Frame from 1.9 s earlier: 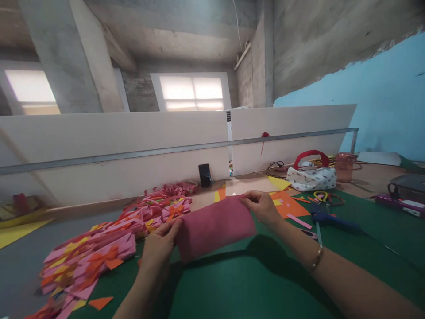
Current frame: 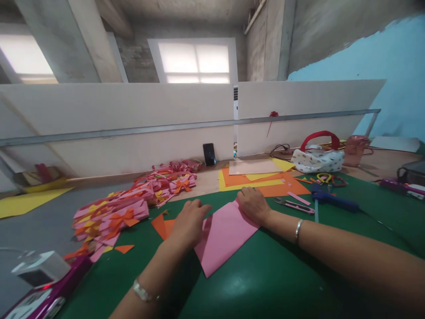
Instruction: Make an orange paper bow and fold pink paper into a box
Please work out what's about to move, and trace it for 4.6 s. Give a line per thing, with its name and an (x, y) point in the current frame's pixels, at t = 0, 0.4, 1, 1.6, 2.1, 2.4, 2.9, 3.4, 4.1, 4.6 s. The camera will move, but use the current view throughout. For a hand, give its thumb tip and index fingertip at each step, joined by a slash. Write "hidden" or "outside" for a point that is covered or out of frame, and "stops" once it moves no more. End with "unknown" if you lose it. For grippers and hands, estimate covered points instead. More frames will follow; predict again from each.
pink paper sheet: (224, 236) (231, 237) (218, 230) (225, 231) (226, 235) (229, 226) (230, 228) (229, 228) (225, 228) (224, 192)
left hand: (204, 226)/(214, 211) (233, 219)/(236, 222) (254, 237)/(263, 229) (241, 288)/(247, 253) (212, 270)/(213, 258) (238, 252)/(232, 228) (236, 253)/(230, 229) (234, 252)/(231, 230) (212, 209)/(213, 213) (200, 189)/(201, 191)
right hand: (242, 200)/(241, 202) (239, 200)/(242, 201) (239, 202)/(239, 197) (238, 202)/(240, 200) (238, 204)/(238, 198) (238, 202)/(238, 195) (268, 199)/(258, 194) (234, 200)/(234, 197) (233, 186)/(236, 188) (247, 172)/(244, 172)

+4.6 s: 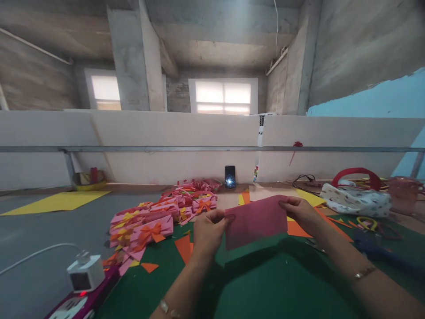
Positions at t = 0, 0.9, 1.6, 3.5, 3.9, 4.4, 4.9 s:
pink paper sheet: (256, 222) (250, 229) (292, 242) (272, 257) stops
left hand: (234, 215)/(233, 217) (225, 210)/(223, 217) (266, 242)/(264, 250) (271, 299)/(262, 268) (302, 316)/(281, 275) (290, 312)/(274, 274) (247, 274)/(231, 253)
right hand: (280, 203)/(274, 202) (274, 213)/(271, 210) (270, 200)/(268, 209) unknown

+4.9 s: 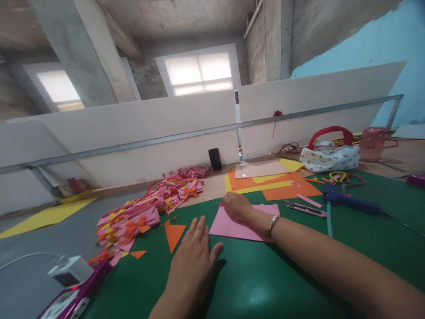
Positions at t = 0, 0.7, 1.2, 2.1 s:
left hand: (221, 242)/(210, 227) (230, 225)/(232, 212) (232, 226)/(232, 212) (226, 223)/(222, 204)

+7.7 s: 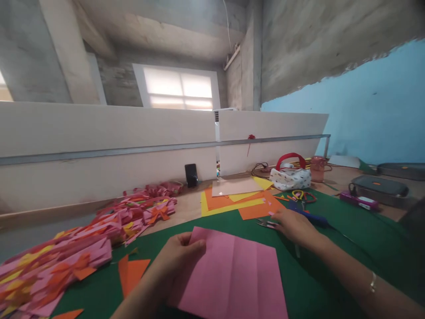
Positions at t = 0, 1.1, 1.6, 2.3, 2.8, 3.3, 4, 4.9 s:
pink paper sheet: (231, 276) (216, 269) (215, 269) (211, 268) stops
pink thread snips: (270, 224) (228, 225) (231, 224) (223, 225) (224, 228) (222, 228) stops
left hand: (211, 243)/(209, 246) (197, 242)/(196, 240) (197, 239)/(196, 238) (193, 236)/(195, 234) (192, 235)/(194, 232) stops
right hand: (275, 224)/(273, 229) (227, 235)/(232, 236) (235, 238)/(234, 239) (227, 227)/(223, 230) (226, 230)/(231, 240) (225, 231)/(239, 237) (224, 233)/(234, 244) (224, 235)/(237, 242)

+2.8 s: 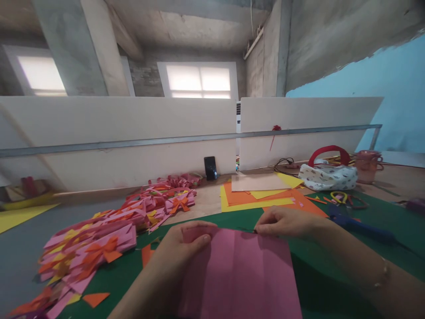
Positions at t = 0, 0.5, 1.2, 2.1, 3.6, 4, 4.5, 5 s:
pink paper sheet: (239, 276) (237, 273) (239, 273) (239, 276) (243, 281) (244, 281) (249, 282) (249, 283)
pink thread snips: (256, 231) (254, 231) (252, 232) (252, 234) (249, 236) stops
right hand: (256, 233)/(261, 246) (256, 234)/(273, 244) (255, 237)/(267, 252) (254, 239)/(272, 251) (252, 241)/(274, 252) (253, 241)/(276, 247) (254, 244)/(277, 248) (252, 244)/(272, 253)

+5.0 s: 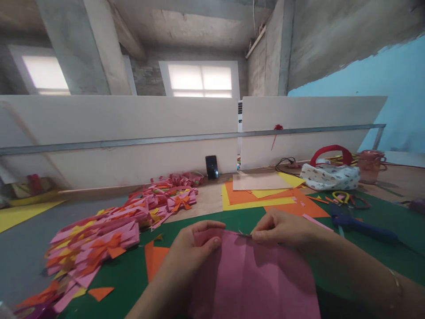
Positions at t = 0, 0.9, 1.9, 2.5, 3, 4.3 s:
pink paper sheet: (251, 280) (254, 282) (256, 284) (255, 284) (256, 285) (260, 286)
left hand: (226, 237)/(224, 230) (228, 243)/(230, 235) (230, 243)/(230, 238) (228, 244)/(222, 219) (229, 245)/(224, 217) (239, 246)/(227, 218)
right hand: (254, 242)/(273, 251) (254, 245)/(269, 258) (256, 244)/(275, 251) (259, 243)/(278, 248) (261, 246)/(281, 249) (254, 248)/(253, 267)

